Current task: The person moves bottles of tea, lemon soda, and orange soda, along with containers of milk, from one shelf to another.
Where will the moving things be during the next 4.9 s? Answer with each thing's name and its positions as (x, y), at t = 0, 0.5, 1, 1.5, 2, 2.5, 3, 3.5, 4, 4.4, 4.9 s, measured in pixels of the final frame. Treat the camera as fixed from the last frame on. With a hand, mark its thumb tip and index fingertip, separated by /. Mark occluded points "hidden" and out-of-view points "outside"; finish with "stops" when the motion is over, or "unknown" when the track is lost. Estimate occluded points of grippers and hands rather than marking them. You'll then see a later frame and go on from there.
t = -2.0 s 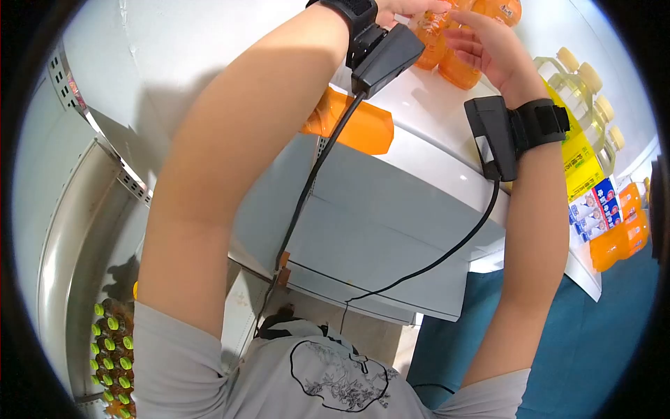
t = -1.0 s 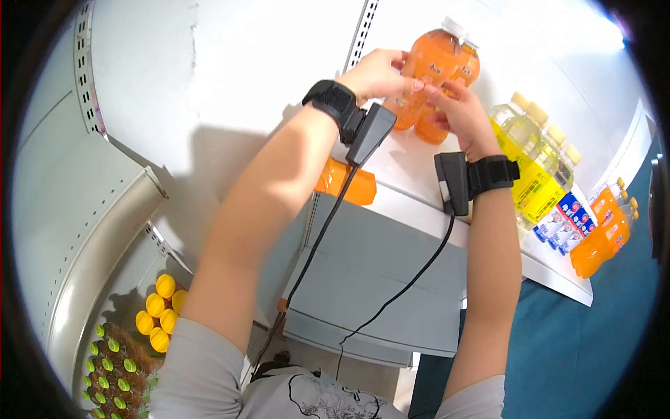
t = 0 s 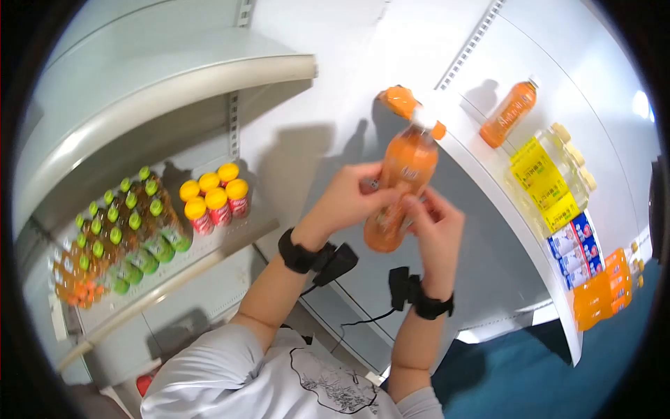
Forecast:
orange tea bottle with white cap: (402, 183) (328, 245) (213, 265) hidden hidden hidden hidden hidden hidden hidden hidden
left hand: (399, 196)/(401, 178) (319, 268)/(307, 234) (203, 295)/(171, 244) unknown
right hand: (410, 198)/(415, 185) (334, 267)/(338, 249) (227, 284)/(236, 252) unknown

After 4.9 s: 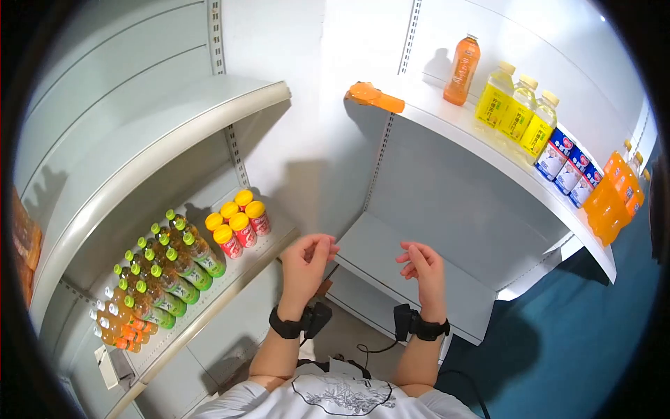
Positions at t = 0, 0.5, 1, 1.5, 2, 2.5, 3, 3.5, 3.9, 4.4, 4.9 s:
orange tea bottle with white cap: (462, 71) (462, 71) (462, 71) (462, 66) (443, 58) (381, 80) (110, 195) hidden hidden hidden hidden
left hand: (326, 240)/(332, 241) (431, 70)/(429, 83) (453, 56)/(446, 59) (456, 67)/(457, 69) (443, 52)/(437, 55) (370, 92)/(353, 83) (87, 206)/(94, 205) unknown
right hand: (414, 246)/(404, 247) (466, 86)/(457, 95) (454, 55)/(455, 59) (455, 63)/(454, 69) (443, 53)/(439, 67) (385, 98)/(387, 107) (119, 180)/(143, 181) unknown

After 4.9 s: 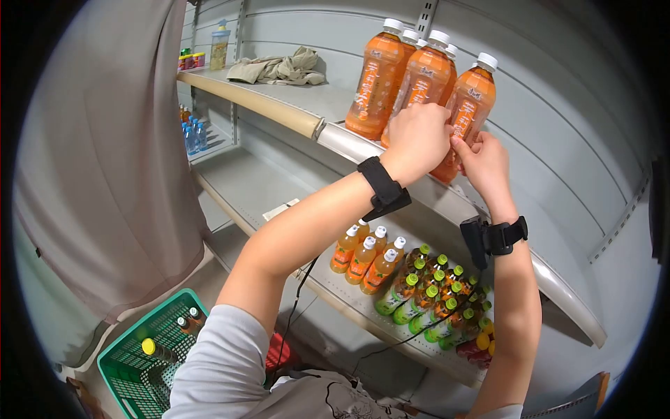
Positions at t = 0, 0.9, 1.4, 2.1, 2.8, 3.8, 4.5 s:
left hand: (448, 127)/(443, 126) (328, 199)/(326, 177) (366, 236)/(357, 193) (439, 276)/(451, 243) (393, 255)/(389, 214) (327, 222)/(311, 189) (467, 297)/(463, 308)
right hand: (454, 140)/(466, 148) (493, 255)/(486, 247) (507, 292)/(496, 287) (545, 347)/(537, 342) (535, 333)/(525, 331) (513, 318)/(507, 318) (540, 408)/(535, 405)

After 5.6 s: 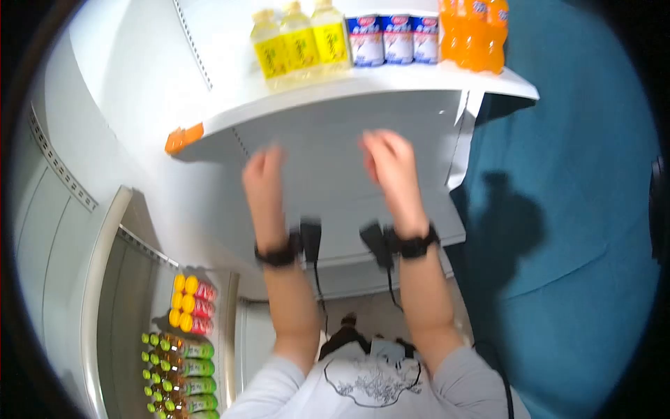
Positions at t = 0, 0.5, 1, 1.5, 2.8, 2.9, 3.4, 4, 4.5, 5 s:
lemon soda bottle with yellow label: (270, 50) (270, 50) (269, 49) (268, 51) (170, 225) (144, 254) hidden hidden hidden hidden
left hand: (275, 150)/(282, 163) (254, 69)/(253, 70) (270, 57)/(265, 54) (266, 70)/(255, 58) (186, 261)/(150, 248) (162, 289)/(128, 281) unknown
right hand: (370, 138)/(363, 150) (292, 60)/(296, 61) (274, 59)/(280, 58) (279, 66)/(289, 55) (198, 244)/(189, 223) (172, 272)/(162, 253) unknown

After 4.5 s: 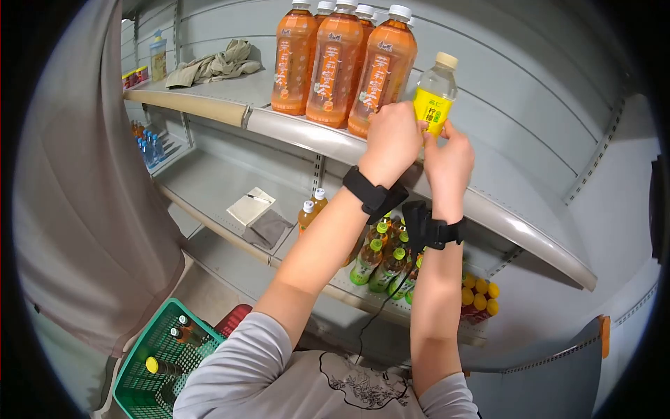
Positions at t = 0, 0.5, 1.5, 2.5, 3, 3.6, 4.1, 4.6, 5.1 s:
lemon soda bottle with yellow label: hidden hidden hidden hidden hidden hidden hidden (601, 318) (489, 145)
left hand: (423, 126)/(412, 121) (418, 127)/(411, 121) (533, 349)/(532, 350) unknown
right hand: (430, 134)/(442, 121) (427, 136)/(441, 123) (558, 392)/(558, 385) unknown

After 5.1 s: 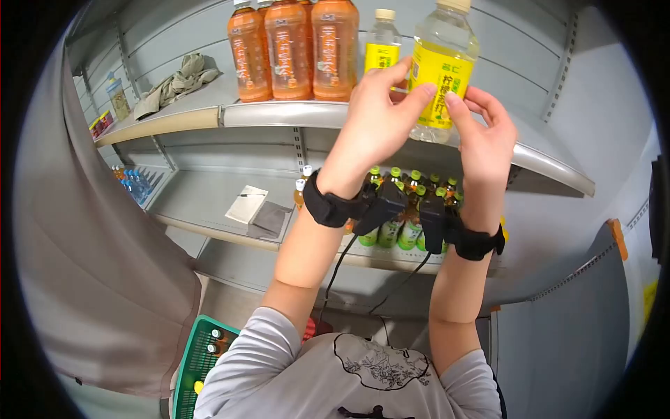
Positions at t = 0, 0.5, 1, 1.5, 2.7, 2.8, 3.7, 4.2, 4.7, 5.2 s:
lemon soda bottle with yellow label: (382, 52) (382, 52) (382, 52) hidden hidden hidden hidden (402, 42) stops
lemon soda bottle with yellow label: (441, 71) (390, 57) (386, 57) (383, 57) (381, 58) (381, 58) (385, 58) stops
left hand: (433, 91)/(417, 65) (379, 65)/(373, 62) (375, 82)/(363, 55) (374, 84)/(364, 57) (373, 87)/(363, 69) (372, 87)/(362, 69) (371, 90)/(364, 74) (371, 90)/(364, 72) (397, 86)/(374, 75) (400, 87)/(371, 74)
right hand: (453, 95)/(462, 90) (400, 72)/(412, 69) (393, 88)/(404, 73) (392, 88)/(400, 71) (398, 64)/(394, 73) (370, 37)/(365, 46) (374, 38)/(367, 36) (379, 45)/(391, 13) (381, 47)/(385, 26) (385, 40)/(386, 31)

